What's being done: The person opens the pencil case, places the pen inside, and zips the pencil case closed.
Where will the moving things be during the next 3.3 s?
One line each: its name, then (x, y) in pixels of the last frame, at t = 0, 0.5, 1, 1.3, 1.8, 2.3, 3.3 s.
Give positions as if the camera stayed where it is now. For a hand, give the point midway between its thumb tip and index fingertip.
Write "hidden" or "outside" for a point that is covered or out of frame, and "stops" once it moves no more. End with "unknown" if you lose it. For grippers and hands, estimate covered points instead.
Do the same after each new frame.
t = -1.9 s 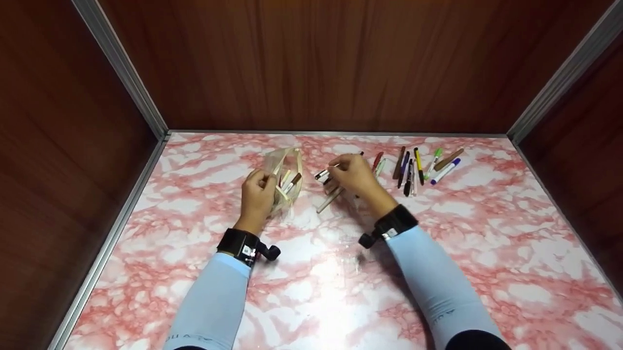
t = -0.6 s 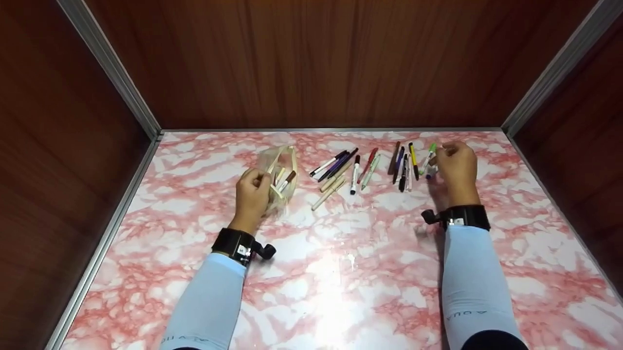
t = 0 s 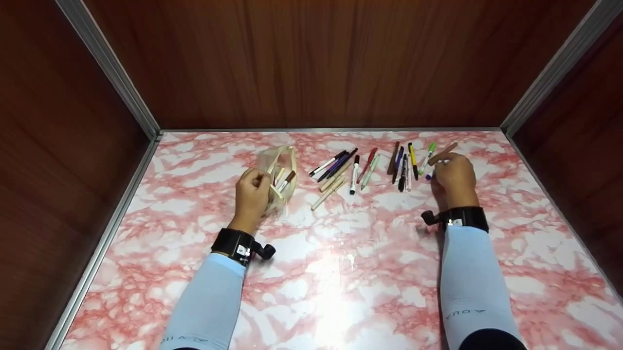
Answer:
white marker with purple cap: (434, 173) (438, 178) (454, 162) (444, 161) (412, 143) (363, 146) (277, 172)
right hand: (439, 160) (449, 167) (457, 162) (457, 144) (426, 127) (375, 134) (293, 159)

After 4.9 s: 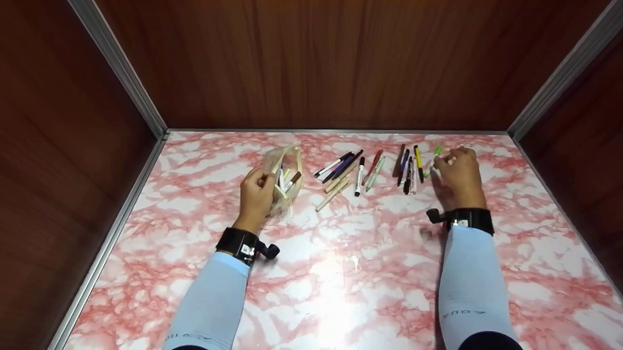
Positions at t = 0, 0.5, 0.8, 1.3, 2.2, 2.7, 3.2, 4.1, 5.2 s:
brown pen: (451, 155) (452, 155) (446, 154) (449, 165) (438, 163) (432, 162) (365, 153) hidden hidden
right hand: (444, 156) (441, 159) (443, 162) (451, 174) (447, 183) (449, 141) (386, 135) (296, 164) (407, 150)

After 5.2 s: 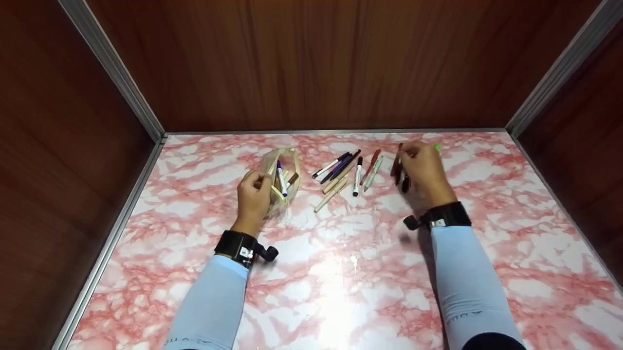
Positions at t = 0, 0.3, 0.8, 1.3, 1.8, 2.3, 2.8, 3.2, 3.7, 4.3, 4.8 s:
white marker with green cap: (438, 149) (436, 151) (434, 155) (436, 167) (436, 170) (436, 166) (401, 155) (374, 150) (339, 157) (285, 171) hidden
right hand: (404, 149) (424, 148) (430, 161) (438, 174) (440, 178) (440, 170) (412, 137) (386, 134) (355, 142) (299, 158) (312, 168)

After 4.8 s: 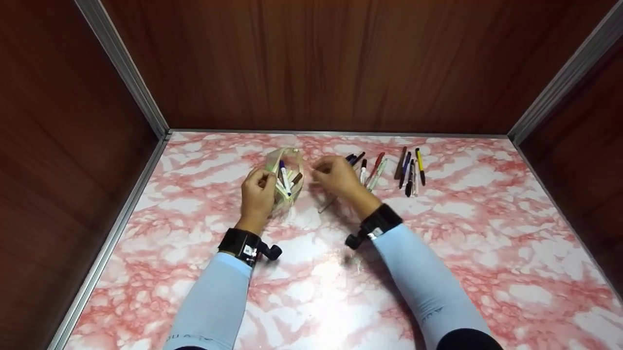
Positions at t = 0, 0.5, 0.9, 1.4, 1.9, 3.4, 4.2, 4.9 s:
yellow and black pen: (421, 166) (421, 166) (421, 165) (421, 164) (421, 162) (425, 165) (357, 158) (297, 177)
right hand: (317, 168) (381, 154) (417, 155) (430, 162) (424, 168) (431, 153) (366, 147) (312, 156)

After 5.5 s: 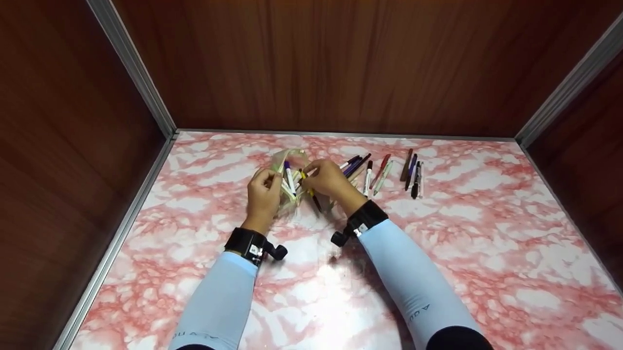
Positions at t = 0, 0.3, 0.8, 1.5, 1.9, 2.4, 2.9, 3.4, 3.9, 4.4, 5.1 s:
yellow and black pen: (310, 189) (304, 177) (286, 176) stops
pale pink pen: (421, 181) (421, 181) (421, 181) (421, 178) (422, 176) (422, 178) (424, 177) (428, 178) (417, 166) (389, 158) (319, 163)
right hand: (308, 177) (307, 162) (316, 163) (422, 155) (426, 167) (429, 171) (430, 172) (435, 164) (429, 148) (399, 141) (333, 147)

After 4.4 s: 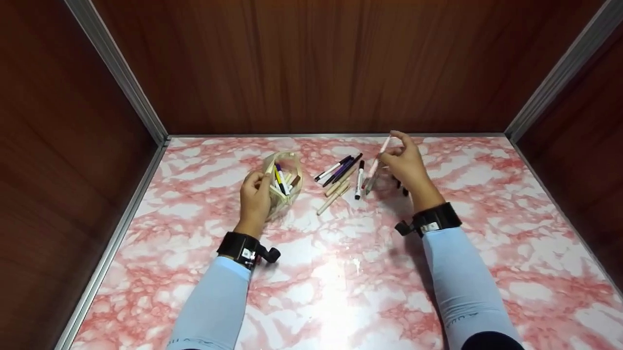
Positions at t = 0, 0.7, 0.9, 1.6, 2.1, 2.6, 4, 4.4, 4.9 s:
pale pink pen: (379, 157) (309, 165) (294, 172) hidden hidden hidden hidden hidden hidden
black pen: (406, 180) (406, 180) (406, 180) (406, 180) (406, 180) (408, 180) (416, 185) (416, 178) (393, 161)
right hand: (389, 140) (323, 148) (302, 154) (323, 162) (390, 154) (414, 163) (420, 166) (426, 157) (407, 142)

